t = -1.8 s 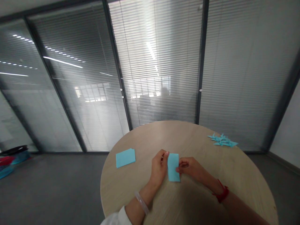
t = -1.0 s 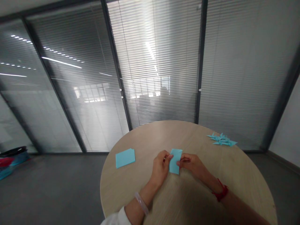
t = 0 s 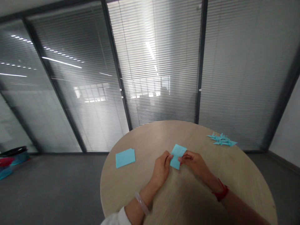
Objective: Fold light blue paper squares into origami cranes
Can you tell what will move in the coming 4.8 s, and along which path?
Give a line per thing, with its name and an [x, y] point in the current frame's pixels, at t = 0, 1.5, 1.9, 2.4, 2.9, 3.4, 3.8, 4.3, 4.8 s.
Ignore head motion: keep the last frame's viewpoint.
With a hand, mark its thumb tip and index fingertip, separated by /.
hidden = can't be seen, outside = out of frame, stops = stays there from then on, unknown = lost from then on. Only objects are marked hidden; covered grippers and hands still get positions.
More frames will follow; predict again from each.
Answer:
light blue paper square: [178, 156] [175, 165] [174, 168] [175, 163] [172, 158] [177, 157] [180, 160] [180, 161] [181, 163]
left hand: [172, 155]/[171, 164] [172, 154]/[172, 163] [171, 153]/[171, 162] [171, 152]/[172, 160] [169, 152]/[171, 157] [175, 157]/[176, 160] [180, 161]/[180, 163] [180, 161]/[181, 162] [179, 161]/[181, 166]
right hand: [178, 158]/[179, 160] [176, 167]/[176, 168] [176, 170]/[176, 171] [177, 165]/[177, 166] [175, 171]/[171, 159] [180, 157]/[180, 159] [181, 156]/[182, 158] [180, 157]/[180, 157] [179, 157]/[178, 159]

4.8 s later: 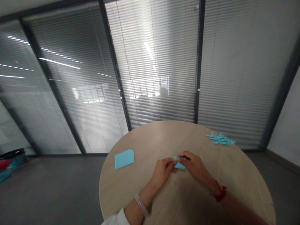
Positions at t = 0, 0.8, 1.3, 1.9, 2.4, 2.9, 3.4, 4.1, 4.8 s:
light blue paper square: [180, 164] [181, 165] [177, 161] [176, 162] [175, 162] [175, 161] stops
left hand: [177, 162]/[179, 167] [180, 167]/[179, 168] [175, 158]/[172, 160] [172, 155]/[170, 160] [172, 155]/[170, 159] [172, 156]/[175, 160] [172, 156]/[174, 160] [171, 157]/[170, 163] [170, 155]/[171, 162]

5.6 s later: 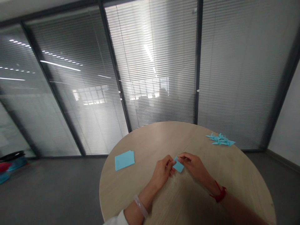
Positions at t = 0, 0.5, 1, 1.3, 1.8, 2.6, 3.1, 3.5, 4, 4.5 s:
light blue paper square: [178, 166] [181, 169] [179, 166] [179, 165] [173, 159] [175, 163] [178, 173] [174, 165] [175, 161] [174, 161]
left hand: [175, 161]/[175, 167] [177, 164]/[177, 170] [174, 161]/[174, 169] [174, 159]/[173, 168] [169, 155]/[171, 157] [173, 156]/[177, 156] [179, 166]/[175, 174] [173, 158]/[171, 166] [180, 169]/[176, 154] [181, 168]/[178, 155]
right hand: [178, 158]/[176, 160] [178, 160]/[178, 165] [179, 157]/[178, 161] [179, 157]/[178, 161] [177, 160]/[176, 165] [178, 158]/[179, 162] [178, 156]/[179, 161] [178, 158]/[180, 164] [178, 158]/[183, 164] [177, 160]/[177, 158]

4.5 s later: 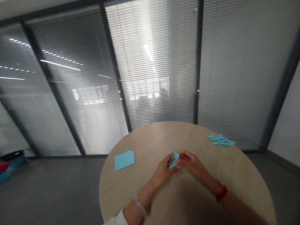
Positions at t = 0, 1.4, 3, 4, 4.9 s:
light blue paper square: [174, 161] [176, 161] [170, 165] [171, 165] [172, 168]
left hand: [181, 168]/[178, 155] [173, 158]/[175, 157] [165, 151]/[167, 159] [171, 156]/[169, 162] [173, 158]/[170, 164]
right hand: [177, 160]/[177, 158] [180, 155]/[180, 155] [178, 163]/[171, 159] [174, 161]/[175, 166] [173, 165]/[178, 170]

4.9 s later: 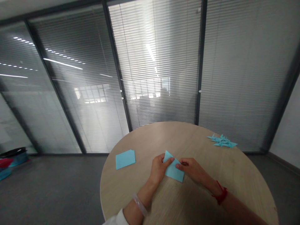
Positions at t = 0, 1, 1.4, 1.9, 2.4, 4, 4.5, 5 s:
light blue paper square: [173, 168] [172, 172] [172, 174] [172, 175] [172, 174] [172, 174] [170, 170] [171, 171]
left hand: [175, 158]/[172, 164] [172, 154]/[172, 160] [168, 151]/[172, 159] [174, 158]/[172, 165] [175, 161]/[169, 165] [175, 163]/[173, 162] [173, 159]/[170, 159] [174, 161]/[170, 158]
right hand: [175, 165]/[180, 171] [174, 169]/[180, 175] [174, 170]/[182, 176] [174, 171]/[181, 176] stops

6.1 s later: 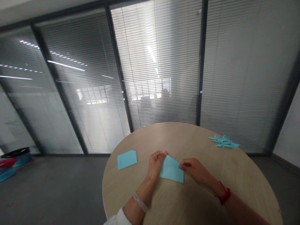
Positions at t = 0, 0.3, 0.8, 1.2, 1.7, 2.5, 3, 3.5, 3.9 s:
light blue paper square: [172, 169] [172, 169] [182, 164] [181, 171] [181, 175] [173, 158] [176, 160] stops
left hand: [168, 152]/[168, 159] [166, 150]/[169, 157] [174, 159]/[171, 162] [178, 166]/[178, 172] [178, 167]/[178, 175] [172, 157]/[175, 162] [177, 162]/[180, 165] [177, 162]/[182, 167] [180, 164]/[182, 168]
right hand: [178, 166]/[183, 173] [179, 165]/[182, 172] [185, 154]/[185, 157] [182, 157]/[182, 160] [180, 160]/[177, 158] [179, 165]/[178, 167] [179, 161]/[181, 164] [180, 161]/[183, 163] [180, 162]/[183, 155]

